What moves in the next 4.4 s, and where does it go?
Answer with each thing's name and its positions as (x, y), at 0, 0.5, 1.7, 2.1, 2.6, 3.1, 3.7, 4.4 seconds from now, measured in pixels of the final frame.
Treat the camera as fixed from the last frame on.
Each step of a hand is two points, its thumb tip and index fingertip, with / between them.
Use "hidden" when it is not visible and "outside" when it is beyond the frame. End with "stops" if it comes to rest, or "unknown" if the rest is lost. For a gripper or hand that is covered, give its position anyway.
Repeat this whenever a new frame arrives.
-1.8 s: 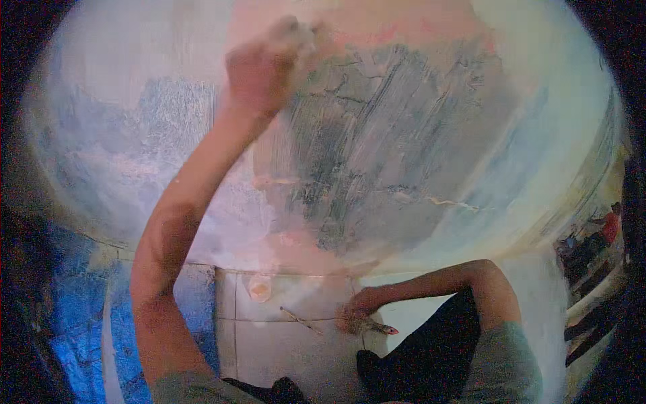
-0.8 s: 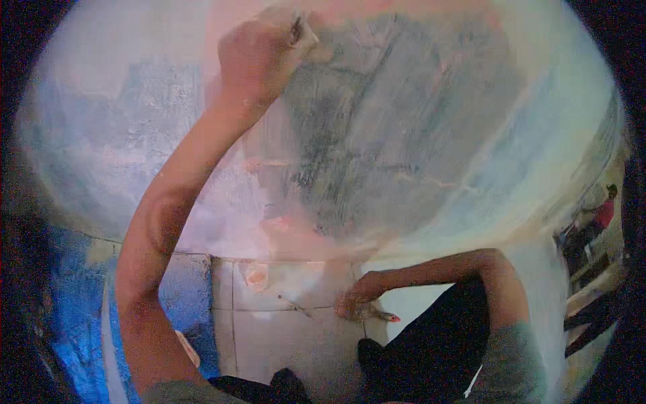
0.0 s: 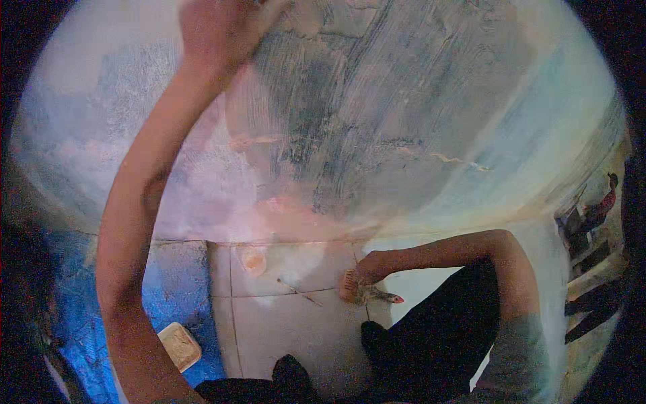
small thin dark painting tool: (299, 24) (307, 44) (320, 53) (323, 105) (301, 60) (267, 12) (268, 21) (305, 119)
left hand: (281, 4)/outside (310, 44)/(303, 30) (310, 64)/(314, 58) (308, 106)/(314, 100) (293, 71)/(294, 57) (265, 31)/(257, 26) (264, 38)/(254, 26) (288, 122)/(294, 121)

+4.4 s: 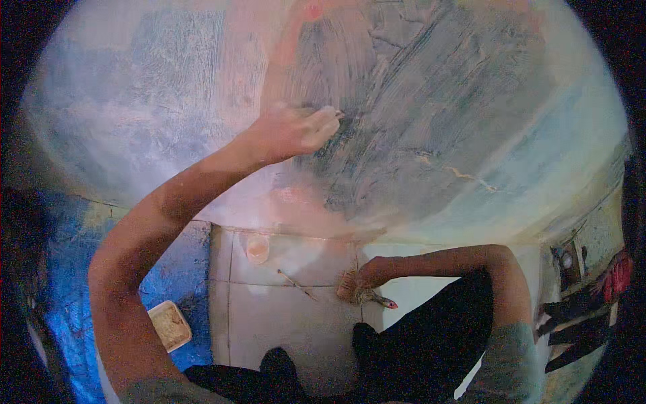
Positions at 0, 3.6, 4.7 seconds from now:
small thin dark painting tool: (337, 115) hidden (302, 28)

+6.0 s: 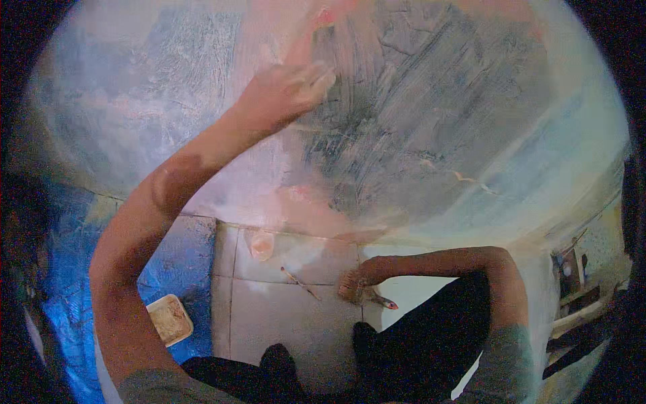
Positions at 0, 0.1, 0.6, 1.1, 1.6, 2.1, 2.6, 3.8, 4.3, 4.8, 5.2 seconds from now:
small thin dark painting tool: (329, 73) (327, 35) hidden hidden hidden hidden (307, 68) (297, 90) (297, 88) (295, 77) (275, 58)
left hand: (311, 84)/(329, 70) (303, 62)/(317, 47) (301, 70)/(307, 56) (300, 98)/(309, 82) (313, 92)/(326, 70) (302, 85)/(308, 68) (306, 81)/(305, 67) (307, 91)/(301, 80) (307, 92)/(299, 82) (303, 86)/(294, 74) (292, 65)/(281, 56)

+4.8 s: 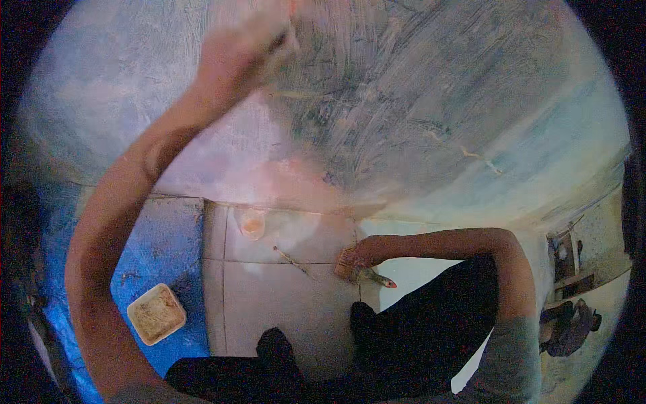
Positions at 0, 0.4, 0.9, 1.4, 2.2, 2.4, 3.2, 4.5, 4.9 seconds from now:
small thin dark painting tool: (282, 38) (258, 18) (254, 33) (263, 35) hidden hidden hidden outside outside
left hand: (291, 48)/(281, 35) (278, 25)/(265, 16) outside outside (287, 37)/(294, 15) (271, 24)/(273, 8) (252, 14)/(248, 1) outside outside
right hand: (355, 271)/(347, 273) (360, 276)/(352, 271) (359, 277)/(357, 271) (358, 274)/(350, 271) (355, 281)/(355, 275) (361, 278)/(359, 271) (354, 276)/(354, 272) (319, 247)/(315, 240) (332, 246)/(327, 240)

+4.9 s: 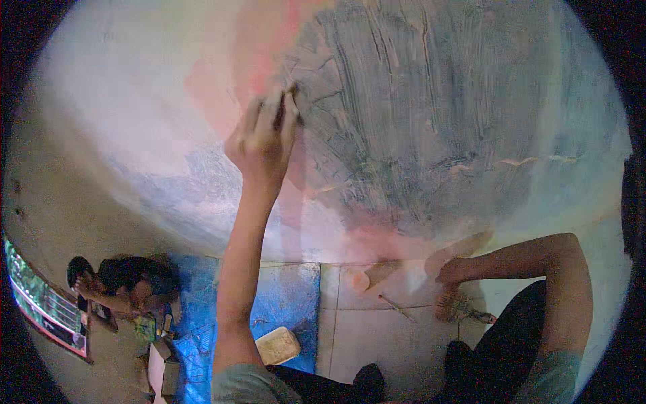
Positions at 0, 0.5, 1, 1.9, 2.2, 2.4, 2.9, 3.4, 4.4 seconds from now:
small thin dark painting tool: (290, 94) (202, 76) (232, 102) (232, 103) (255, 113) (283, 124) (251, 113) (248, 114) (261, 121)
left hand: (286, 99)/(282, 93) (214, 84)/(208, 79) (241, 108)/(233, 116) (253, 107)/(246, 117) (269, 119)/(260, 124) (277, 128)/(269, 132) (267, 117)/(259, 125) (264, 127)/(255, 127) (277, 125)/(268, 125)
right hand: (442, 286)/(439, 280) (447, 291)/(442, 285) (445, 291)/(438, 283) (448, 309)/(447, 310) (449, 311)/(449, 315) (448, 311)/(449, 314) (447, 314)/(450, 314) (450, 307)/(447, 309) (451, 312)/(450, 314)

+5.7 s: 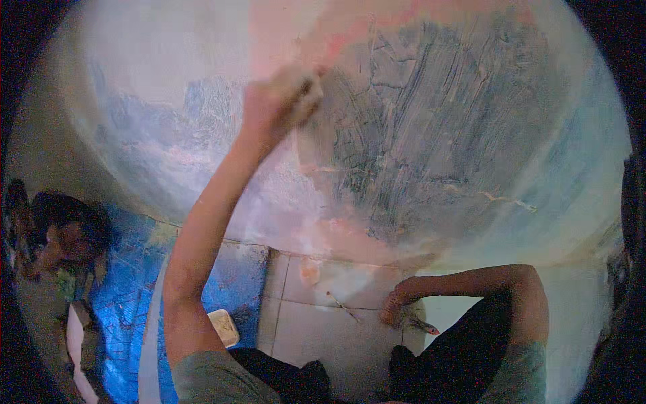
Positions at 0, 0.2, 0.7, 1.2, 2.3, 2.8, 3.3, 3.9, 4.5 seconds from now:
small thin dark painting tool: (308, 85) (360, 131) (359, 152) (319, 129) (304, 118) (306, 140) (314, 153) (300, 121) (298, 114)
left hand: (319, 96)/(311, 87) (347, 135)/(345, 126) (345, 161)/(348, 151) (313, 138)/(316, 125) (310, 126)/(305, 123) (314, 127)/(305, 134) (320, 137)/(310, 142) (307, 107)/(297, 113) (307, 110)/(296, 114)

